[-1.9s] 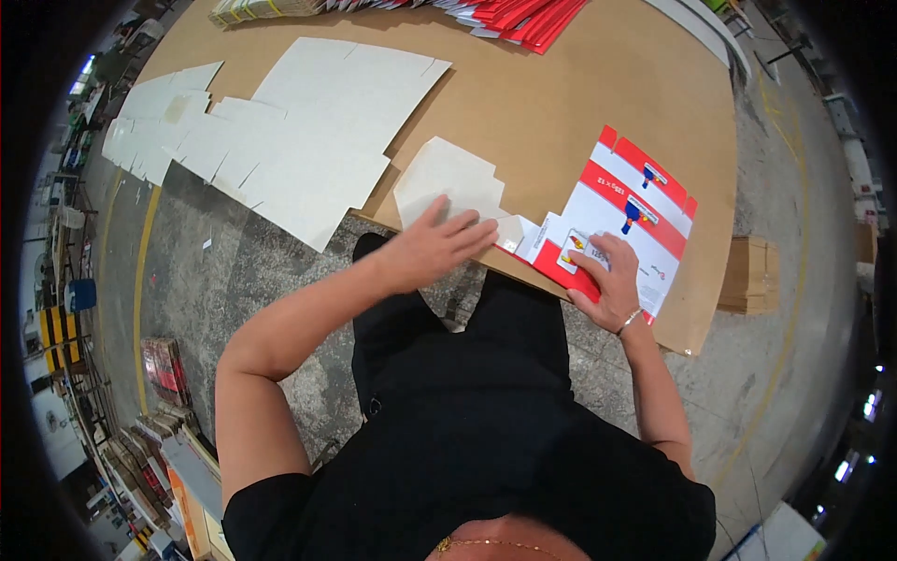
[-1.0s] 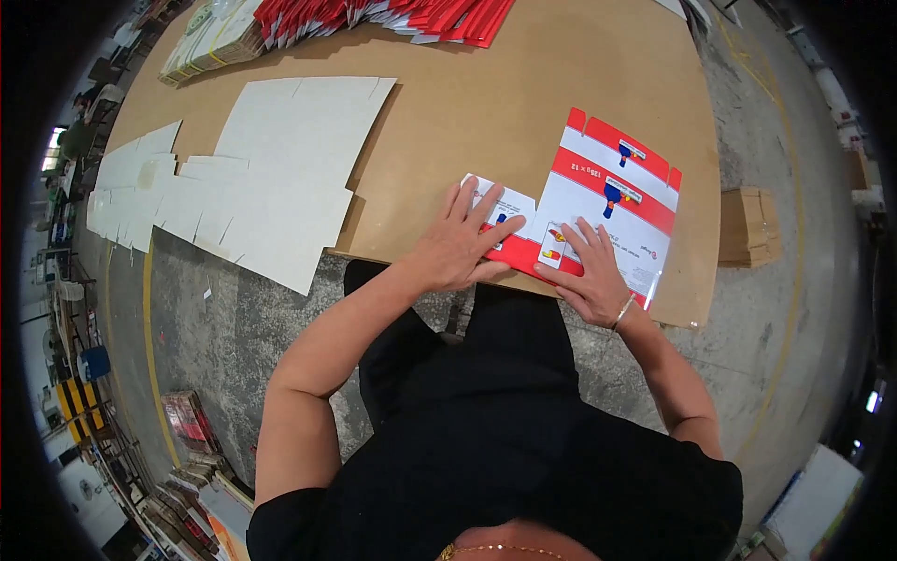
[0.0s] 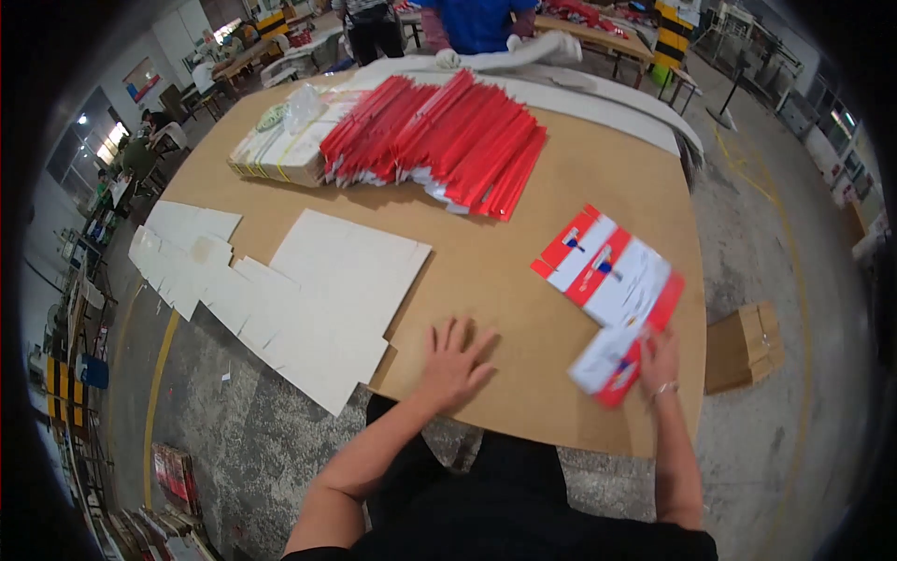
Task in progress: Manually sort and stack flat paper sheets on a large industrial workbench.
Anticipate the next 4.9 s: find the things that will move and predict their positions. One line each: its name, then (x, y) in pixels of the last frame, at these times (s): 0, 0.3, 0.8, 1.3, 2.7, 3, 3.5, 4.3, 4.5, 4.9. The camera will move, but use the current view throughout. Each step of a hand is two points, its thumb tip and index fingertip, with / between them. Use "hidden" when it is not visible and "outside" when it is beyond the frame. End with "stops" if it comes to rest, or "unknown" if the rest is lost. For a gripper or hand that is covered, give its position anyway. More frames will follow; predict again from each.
red and white printed carton blank: (619, 292) (587, 289) (520, 196) (519, 183) hidden hidden hidden hidden hidden hidden
red and white printed carton blank: (315, 302) (315, 302) (315, 302) (315, 302) (504, 382) (518, 375) (528, 384) (532, 384) (532, 383) (531, 394)
left hand: (483, 367)/(484, 334) (469, 369)/(473, 340) (466, 372)/(473, 343) (470, 366)/(476, 339) (498, 434)/(513, 409) (523, 415)/(523, 402) (490, 442)/(529, 416) (510, 440)/(519, 404) (513, 459)/(533, 413) (507, 441)/(531, 416)
right hand: (627, 341)/(640, 319) (646, 301)/(647, 268) (524, 190)/(542, 179) (519, 218)/(522, 204) (603, 437)/(616, 420) (606, 415)/(632, 389) (536, 432)/(531, 418) (535, 441)/(533, 428) (535, 439)/(533, 427) (542, 448)/(542, 444)

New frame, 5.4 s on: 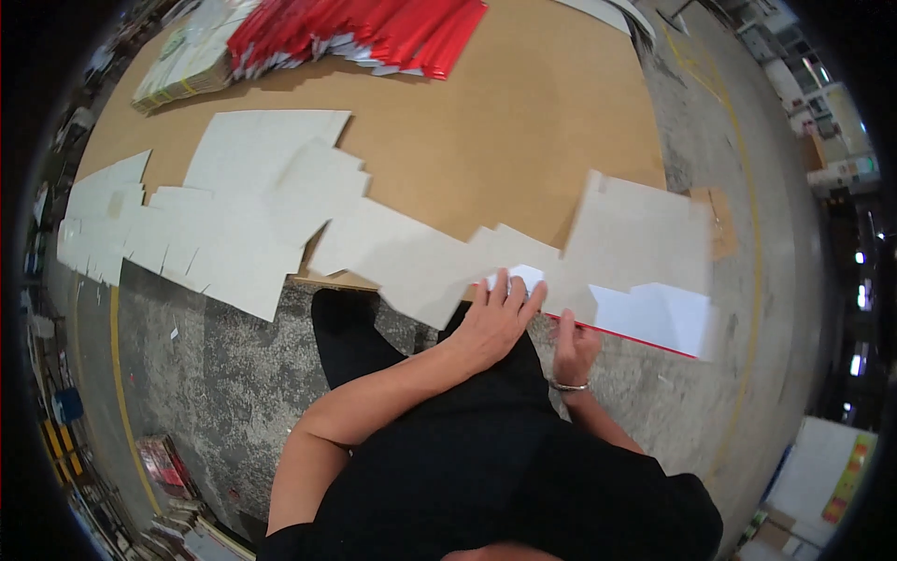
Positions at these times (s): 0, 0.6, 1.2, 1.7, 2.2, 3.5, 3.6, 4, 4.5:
red and white printed carton blank: (561, 278) (500, 228) (515, 220) (523, 228) (524, 214) (530, 204) (536, 206) (531, 217) (530, 208)
left hand: (519, 323)/(540, 286) (392, 316)/(381, 251) (430, 253)/(415, 229) (369, 293)/(383, 261) (398, 228)/(373, 190) (504, 247)/(493, 206) (510, 236)/(497, 198) (493, 243)/(491, 201) (491, 237)/(488, 200)
right hand: (562, 308)/(553, 301) (473, 294)/(461, 254) (513, 287)/(496, 262) (512, 293)/(504, 256) (515, 280)/(500, 248) (527, 267)/(518, 230) (526, 266)/(516, 231) (518, 280)/(508, 244) (518, 270)/(508, 236)

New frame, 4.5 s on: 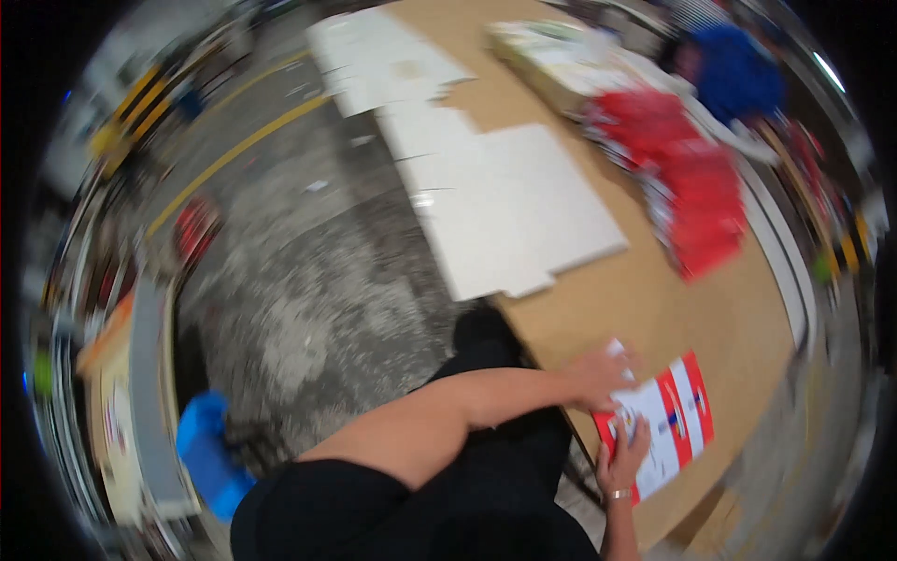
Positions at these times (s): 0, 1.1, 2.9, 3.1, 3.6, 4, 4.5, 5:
red and white printed carton blank: (652, 418) (695, 406) hidden hidden hidden hidden hidden hidden
red and white printed carton blank: (484, 189) (484, 189) (511, 201) (548, 252) (599, 399) (613, 413) (616, 420) (642, 456)
left hand: (614, 411)/(635, 388) (578, 353)/(600, 339) (509, 297)/(518, 280) (560, 370)/(560, 364) (558, 433)/(585, 428) (572, 449)/(596, 441) (579, 441)/(611, 439) (569, 476)/(610, 462)
right hand: (605, 445)/(623, 421) (694, 456)/(704, 449) (614, 439)/(614, 431) (602, 430)/(617, 415) (598, 505)/(614, 493) (600, 460)/(616, 447) (581, 473)/(585, 466) (608, 487)/(622, 480)

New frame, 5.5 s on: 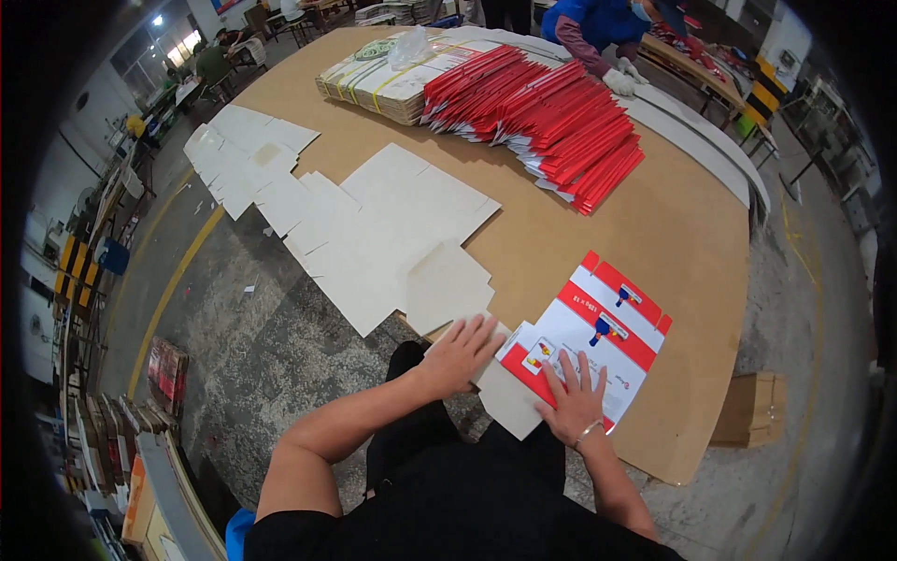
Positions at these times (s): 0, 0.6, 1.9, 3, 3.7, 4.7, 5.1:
red and white printed carton blank: (568, 351) (592, 357) (604, 361) (639, 238) (620, 183) hidden hidden
red and white printed carton blank: (371, 227) (371, 227) (371, 227) (371, 227) (371, 227) (412, 243) (555, 357)
left hand: (474, 371)/(493, 338) (508, 354)/(516, 331) (527, 371)/(549, 347) (509, 341)/(524, 312) (513, 337)/(530, 311) (487, 349)/(489, 343) (522, 415)/(555, 385)
right hand: (546, 404)/(551, 368) (567, 413)/(571, 380) (561, 417)/(553, 391) (674, 263)/(682, 242) (610, 183)/(608, 200) (560, 373)/(572, 349) (617, 449)/(625, 434)

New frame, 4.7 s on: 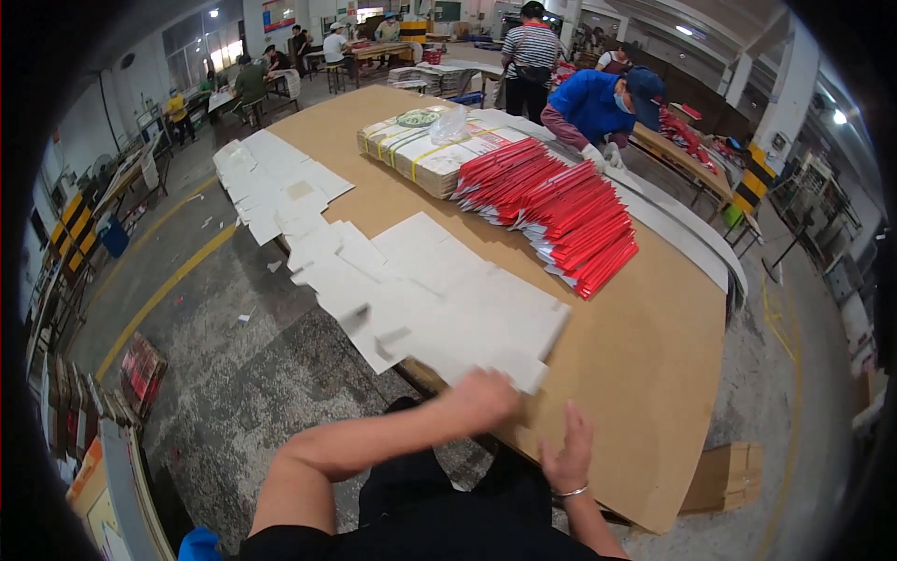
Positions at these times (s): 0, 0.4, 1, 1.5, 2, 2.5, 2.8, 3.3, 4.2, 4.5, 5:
red and white printed carton blank: (448, 306) (552, 420) (568, 424) (583, 456) (561, 398) (596, 413) (587, 408) (587, 406) (602, 409) stops
left hand: (495, 408)/(497, 402) (516, 473)/(548, 447) (514, 448)/(543, 439) (550, 490)/(576, 477) (490, 480)/(502, 441) (496, 421)/(503, 414) (513, 412)/(515, 398) (495, 364)/(484, 330) (527, 425)/(549, 405) (527, 424)/(549, 403) (549, 386)/(551, 358)
right hand: (556, 433)/(568, 413) (601, 508)/(609, 494) (558, 477)/(561, 460) (572, 493)/(559, 501) (561, 466)/(558, 437) (574, 471)/(583, 447) (557, 465)/(562, 439) (561, 470)/(566, 437) (549, 465)/(553, 435) (549, 463)/(553, 433) (549, 467)/(548, 439)

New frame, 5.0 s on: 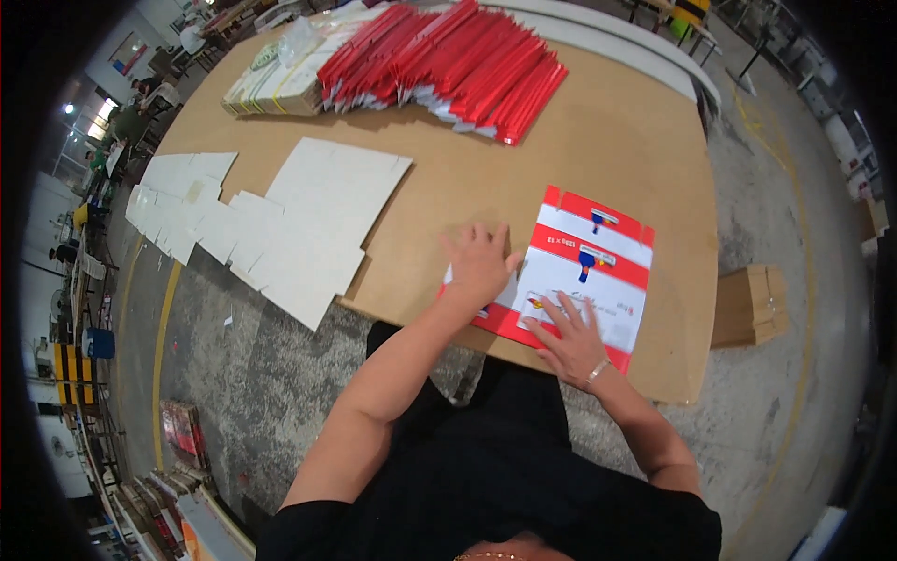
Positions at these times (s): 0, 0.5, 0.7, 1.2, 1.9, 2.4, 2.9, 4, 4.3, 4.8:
red and white printed carton blank: (568, 280) (607, 221) (586, 138) (553, 106) (532, 97) hidden hidden hidden hidden hidden
red and white printed carton blank: (297, 224) (297, 224) (297, 224) (297, 224) (306, 221) (414, 276) (538, 309) (581, 336) (563, 273) (527, 295)
left hand: (509, 259)/(500, 225) (436, 282)/(437, 248) (437, 285)/(439, 251) (441, 280)/(443, 247) (371, 308)/(335, 247) (500, 360)/(504, 342) (512, 349)/(524, 335) (556, 385)/(589, 361) (551, 394)/(570, 354) (440, 344)/(457, 310)
right hand: (542, 352)/(527, 322) (668, 251)/(668, 216) (622, 166)/(631, 142) (554, 113)/(556, 118) (561, 289)/(554, 283) (509, 349)/(510, 307) (620, 390)/(636, 366) (580, 377)/(570, 385) (579, 347)/(584, 322) (515, 352)/(511, 315)

